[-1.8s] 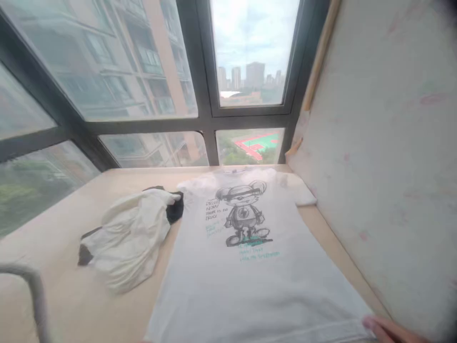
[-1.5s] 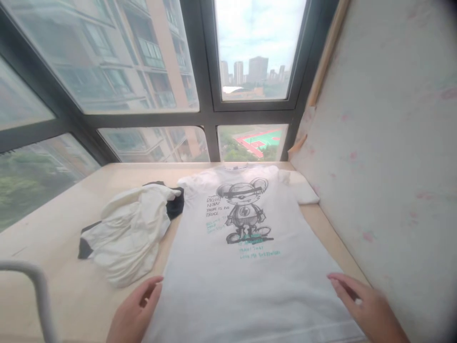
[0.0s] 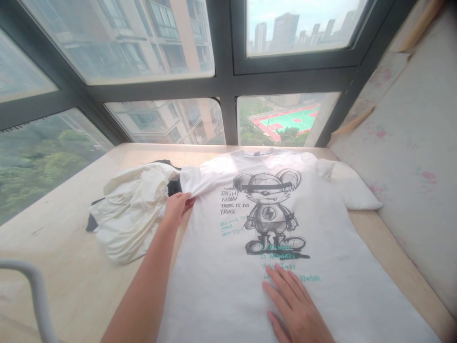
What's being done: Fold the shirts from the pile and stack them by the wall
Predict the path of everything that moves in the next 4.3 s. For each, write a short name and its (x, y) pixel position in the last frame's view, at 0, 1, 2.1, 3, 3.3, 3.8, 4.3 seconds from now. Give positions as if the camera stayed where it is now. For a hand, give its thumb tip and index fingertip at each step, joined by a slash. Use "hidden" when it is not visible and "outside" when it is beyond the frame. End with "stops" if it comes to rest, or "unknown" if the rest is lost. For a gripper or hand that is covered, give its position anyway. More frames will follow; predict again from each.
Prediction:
left hand: (194, 193)/(192, 198) (185, 168)/(182, 171) (197, 191)/(198, 188) (193, 194)/(199, 188) (201, 193)/(201, 186) (203, 203)/(198, 188) (184, 281)/(186, 259)
right hand: (274, 307)/(264, 286) (277, 305)/(265, 288) (261, 219)/(256, 210) (221, 161)/(218, 156) (218, 181)/(218, 172) (267, 231)/(260, 218) (269, 237)/(260, 224)

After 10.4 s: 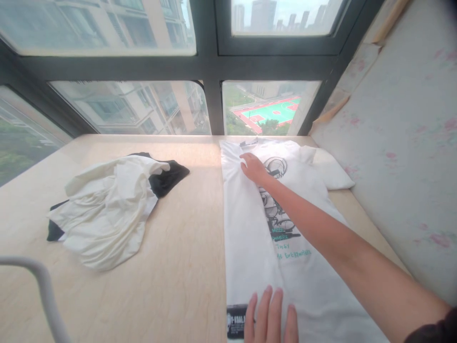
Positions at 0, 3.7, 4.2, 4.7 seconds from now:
white T-shirt with cartoon mouse print: (277, 236) (248, 225) (246, 225) (254, 222)
right hand: (242, 165)/(239, 158) (280, 150)/(281, 132) (289, 168)/(290, 158) (290, 170)/(287, 164)

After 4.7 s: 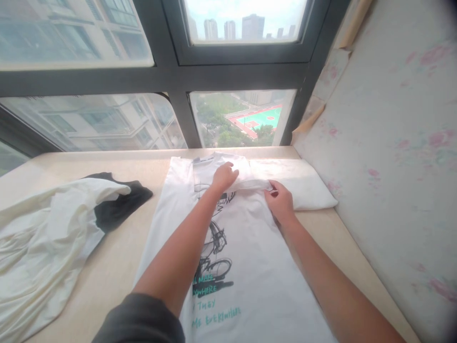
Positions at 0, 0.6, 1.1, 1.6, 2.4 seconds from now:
white T-shirt with cartoon mouse print: (225, 257) (231, 251) (232, 248) (227, 250) (218, 251)
left hand: (237, 171)/(234, 166) (249, 163)/(242, 158) (248, 154)/(244, 153) (239, 155)/(238, 151) (218, 178)/(213, 169)
right hand: (266, 191)/(264, 183) (275, 193)/(265, 194) (274, 192)/(264, 194) (267, 195)/(266, 175) (270, 194)/(260, 189)

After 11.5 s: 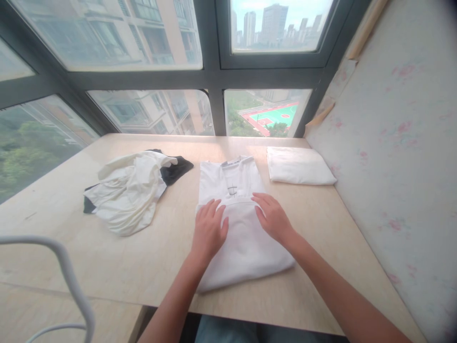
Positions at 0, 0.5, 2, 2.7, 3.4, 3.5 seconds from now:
white T-shirt with cartoon mouse print: (238, 224) (235, 222) (238, 237) stops
left hand: (224, 218)/(224, 205) (237, 226)/(236, 207) (207, 236)/(199, 219) (189, 273)/(188, 252) (239, 329)/(243, 303) (243, 327)/(247, 301)
right hand: (257, 208)/(251, 199) (242, 222)/(237, 205) (263, 233)/(264, 214) (287, 254)/(282, 233) (288, 298)/(276, 290) (290, 295)/(277, 289)

